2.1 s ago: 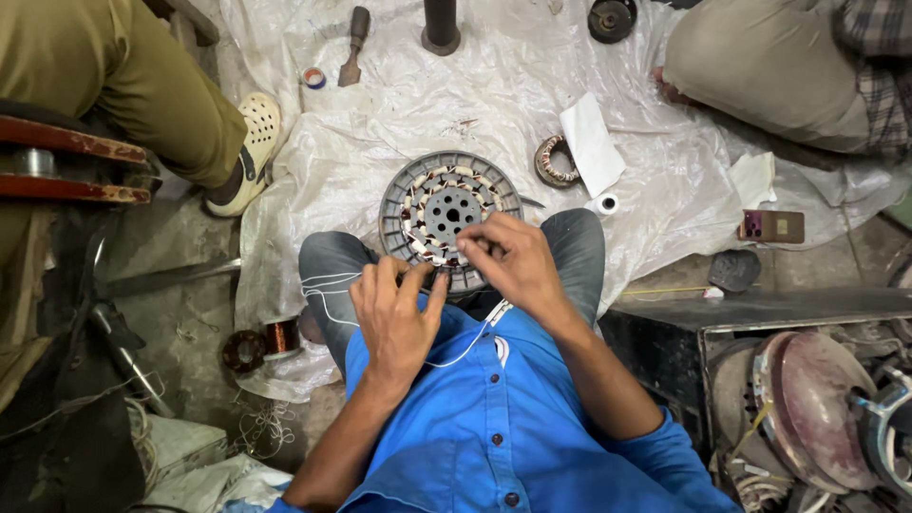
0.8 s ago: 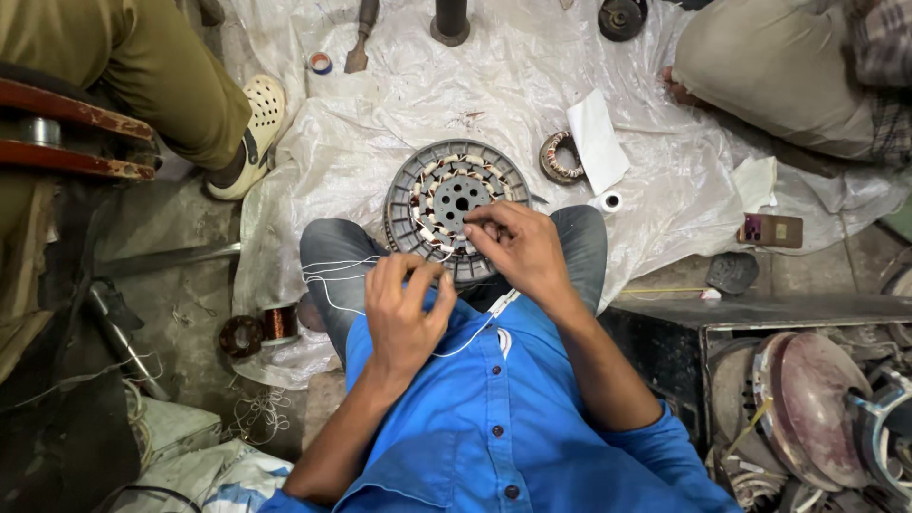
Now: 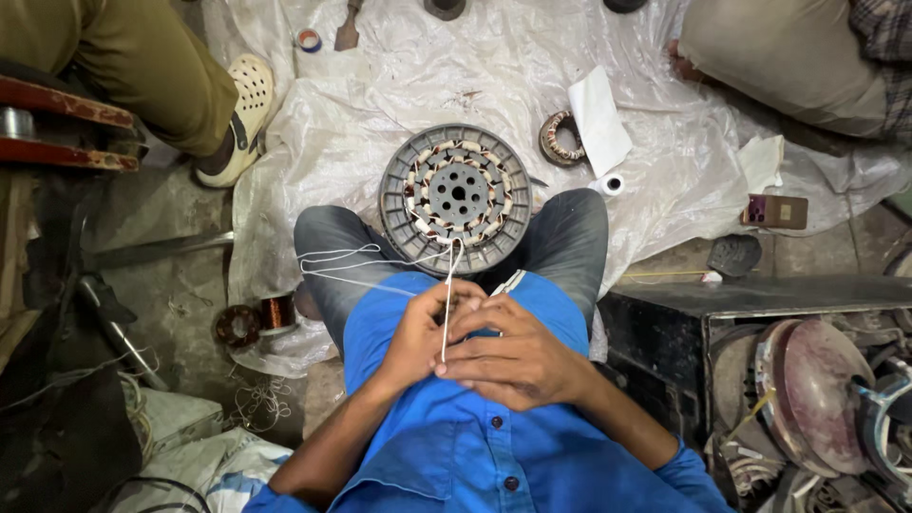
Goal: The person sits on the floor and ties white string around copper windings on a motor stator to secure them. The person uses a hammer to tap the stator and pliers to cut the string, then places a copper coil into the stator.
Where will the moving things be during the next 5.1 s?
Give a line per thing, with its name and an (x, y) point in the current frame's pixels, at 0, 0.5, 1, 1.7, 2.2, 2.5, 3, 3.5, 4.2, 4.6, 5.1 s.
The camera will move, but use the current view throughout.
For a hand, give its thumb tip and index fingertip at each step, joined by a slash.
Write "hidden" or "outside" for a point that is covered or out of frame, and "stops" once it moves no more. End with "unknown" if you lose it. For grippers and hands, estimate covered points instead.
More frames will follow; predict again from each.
white string: (449, 292) (440, 296) (427, 286) (452, 269) (450, 268) (496, 243) (457, 264) (525, 241) (525, 242) (479, 248) (484, 246)
left hand: (474, 308)/(479, 303) (468, 365)/(474, 368) (462, 343)/(471, 338) (456, 295)/(472, 300) (457, 291)/(473, 297) (442, 285)/(459, 285) (460, 292)/(472, 294) (450, 290)/(461, 288) (440, 295)/(448, 292) (449, 297)/(465, 298) (438, 296)/(440, 286)
right hand: (472, 379)/(453, 369) (478, 360)/(471, 309) (485, 326)/(479, 309) (605, 245)/(637, 209) (475, 273)/(484, 257) (627, 239)/(636, 230) (500, 272)/(514, 249) (715, 204)/(731, 199) (736, 221)/(739, 228) (512, 271)/(529, 236) (542, 241)/(555, 239)

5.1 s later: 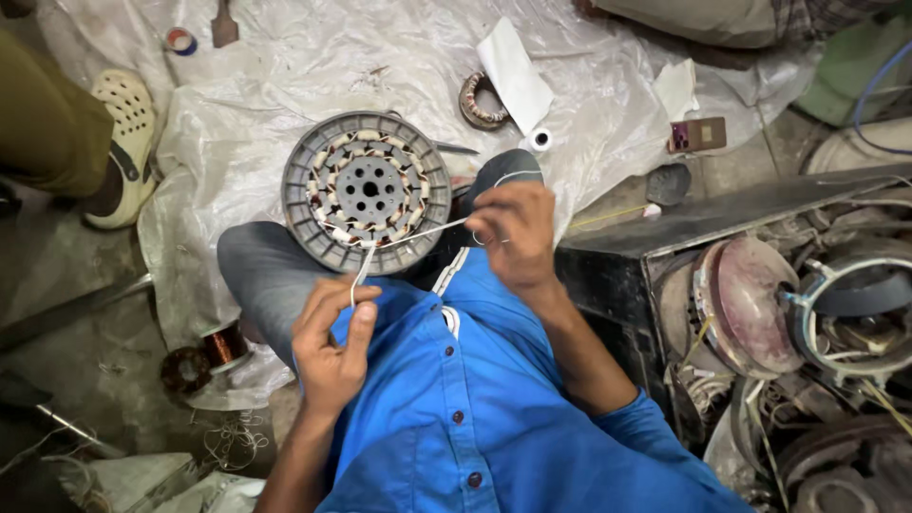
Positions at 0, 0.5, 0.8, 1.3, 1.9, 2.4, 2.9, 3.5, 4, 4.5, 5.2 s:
white string: (406, 239) (388, 254) (390, 266) (403, 238) (392, 232) (394, 232) (400, 237) (406, 242) (448, 234) (414, 242) (404, 271)
left hand: (367, 304)/(368, 292) (381, 289)/(385, 275) (392, 289)/(393, 273) (372, 255)/(370, 240) (376, 261)/(372, 249) (379, 259)/(378, 243) (378, 257)/(374, 243) (376, 255)/(372, 242) (372, 255)/(368, 244) (376, 251)/(375, 239) (368, 258)/(377, 240)
right hand: (468, 220)/(479, 215) (425, 264)/(424, 241) (398, 277)/(389, 264) (397, 274)/(401, 264) (390, 239)/(390, 232) (397, 226)/(407, 211) (420, 257)/(429, 242) (438, 267)/(441, 242) (620, 213)/(587, 190) (427, 262)/(439, 232) (422, 296)/(412, 294)

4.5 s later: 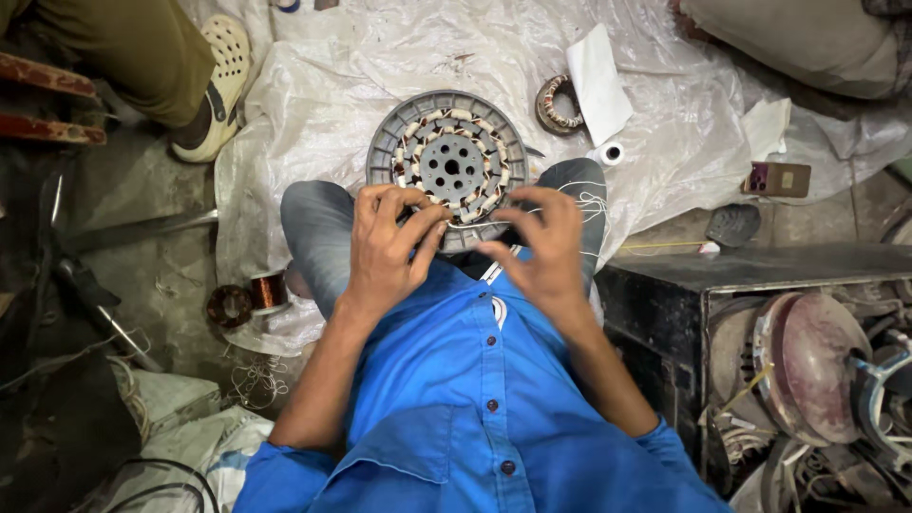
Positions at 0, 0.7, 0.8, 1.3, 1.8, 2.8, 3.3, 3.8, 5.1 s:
white string: (477, 224) (460, 251) (457, 253) (456, 259) (461, 266) (503, 302) (499, 288) (490, 281) (476, 286)
left hand: (440, 226)/(442, 213) (430, 231)/(444, 215) (431, 228)/(441, 214) (423, 228)/(444, 218) (455, 284)/(463, 264) (486, 313)/(477, 299) (466, 297)/(463, 275) (462, 279)/(461, 262) (434, 242)/(428, 239)
right hand: (485, 246)/(503, 218) (471, 280)/(459, 276) (468, 283)/(455, 281) (462, 288)/(452, 286) (474, 294)/(469, 288) (501, 243)/(500, 217) (533, 239)/(529, 223) (480, 289)/(480, 263) (486, 213)/(493, 211)

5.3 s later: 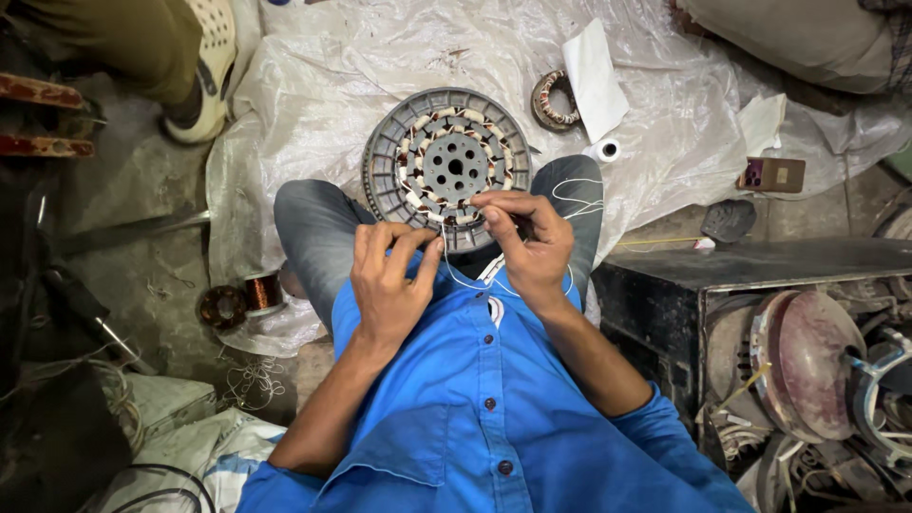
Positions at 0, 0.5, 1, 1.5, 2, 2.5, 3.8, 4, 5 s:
white string: (477, 286) (478, 286) (476, 286) (478, 285) (488, 255) (475, 220) (488, 303) (526, 293) (452, 266)
left hand: (438, 242)/(431, 237) (438, 242)/(431, 236) (435, 241)/(426, 229) (437, 234)/(430, 226) (425, 301)/(421, 303) (385, 313)/(384, 323) (457, 331)/(444, 319) (460, 343)/(459, 322) (482, 333)/(473, 324)
right hand: (491, 210)/(494, 204) (483, 199)/(485, 195) (476, 199)/(482, 197) (464, 204)/(467, 195) (482, 227)/(488, 204) (446, 297)/(435, 277) (639, 267)/(598, 264) (798, 156)/(802, 159) (508, 343)/(492, 311)

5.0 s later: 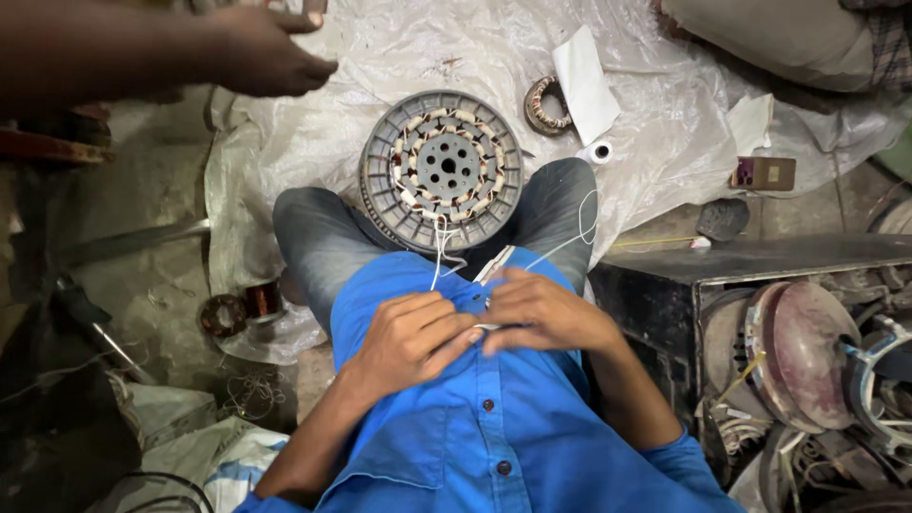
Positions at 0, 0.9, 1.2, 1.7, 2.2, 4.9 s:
white string: (445, 271) (462, 269) (468, 255) (460, 255) (466, 268) (347, 238)
metal scissors: (527, 154) (497, 127) (496, 124) (488, 91) (396, 45) hidden
round motor stator with copper windings: (447, 165) (462, 147) (464, 142) (448, 141) (450, 158) (450, 158)
left hand: (476, 336)/(467, 326) (463, 299)/(464, 288) (466, 283)/(465, 276) (463, 284)/(462, 277) (464, 300)/(463, 293) (123, 245)/(130, 241)
right hand: (503, 346)/(486, 314) (519, 138)/(533, 121) (513, 152)/(524, 133) (501, 93)/(500, 111) (440, 63)/(432, 88) (540, 245)/(542, 235)

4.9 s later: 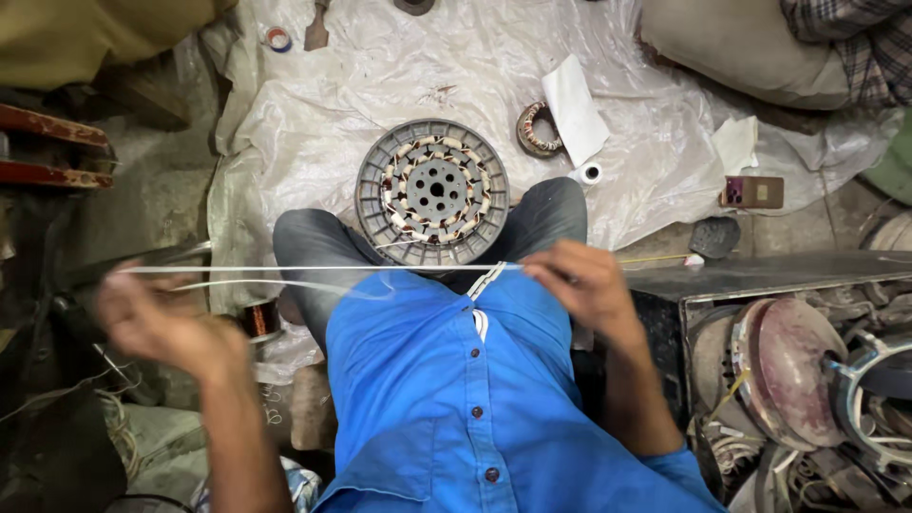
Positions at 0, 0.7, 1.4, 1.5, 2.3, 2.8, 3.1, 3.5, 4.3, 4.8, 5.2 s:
white string: (342, 268) (382, 283) (407, 302) (405, 291) (417, 313) (336, 265) (320, 265) (322, 261) (311, 266) stops
left hand: (136, 276)/(142, 272) (260, 284)/(298, 287) (357, 298)/(367, 305) (305, 301)/(323, 305) (385, 278)/(388, 265) (417, 321)/(411, 281) (451, 304)/(447, 279) (425, 279)/(416, 281) (421, 259)/(413, 253) (438, 276)/(430, 271) (431, 278)/(423, 273)
right hand: (525, 273)/(527, 264) (498, 294)/(499, 281) (504, 300)/(502, 289) (522, 290)/(518, 279) (539, 274)/(523, 264) (484, 263)/(484, 246) (467, 293)/(466, 282) (469, 297)/(468, 283) (480, 245)/(483, 241) (468, 237)/(469, 231) (463, 233)/(466, 228)

